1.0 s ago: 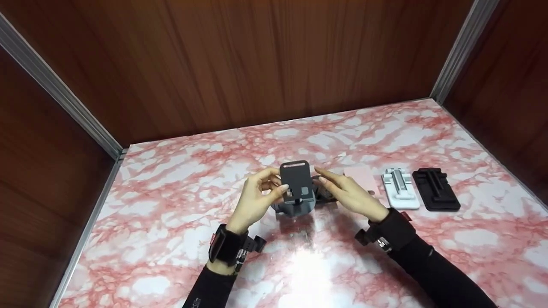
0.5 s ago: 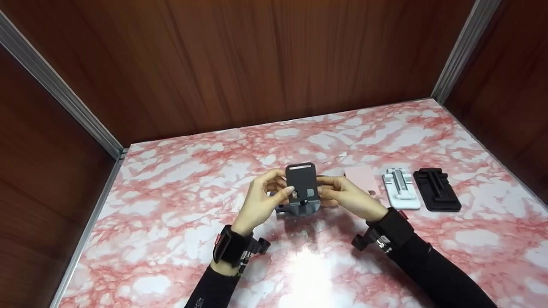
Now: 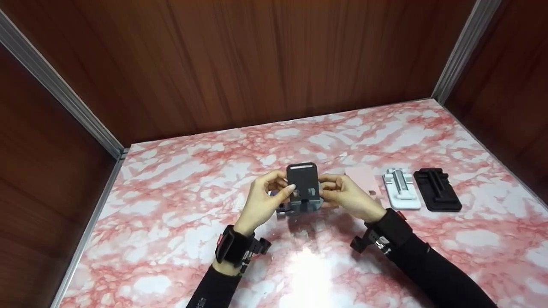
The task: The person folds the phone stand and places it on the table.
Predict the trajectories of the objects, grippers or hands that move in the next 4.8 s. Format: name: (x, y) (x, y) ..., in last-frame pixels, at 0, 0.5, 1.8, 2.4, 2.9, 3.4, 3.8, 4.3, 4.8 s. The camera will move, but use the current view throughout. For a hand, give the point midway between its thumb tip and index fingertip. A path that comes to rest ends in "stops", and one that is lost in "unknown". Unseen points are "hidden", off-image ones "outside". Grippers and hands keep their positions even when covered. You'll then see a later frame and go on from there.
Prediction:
left hand: (297, 182) (300, 185) (298, 189) (295, 191) (296, 194) (299, 197) (300, 200) (303, 198) (306, 196)
right hand: (320, 184) (323, 182) (323, 182) (326, 178) stops

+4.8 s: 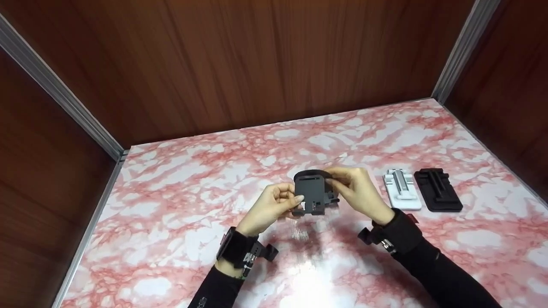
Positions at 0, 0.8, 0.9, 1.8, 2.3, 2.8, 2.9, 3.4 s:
left hand: (306, 197) (307, 193) (306, 192) (304, 182) (304, 186) stops
right hand: (327, 176) (325, 172) (323, 171) (318, 179) (317, 181) stops

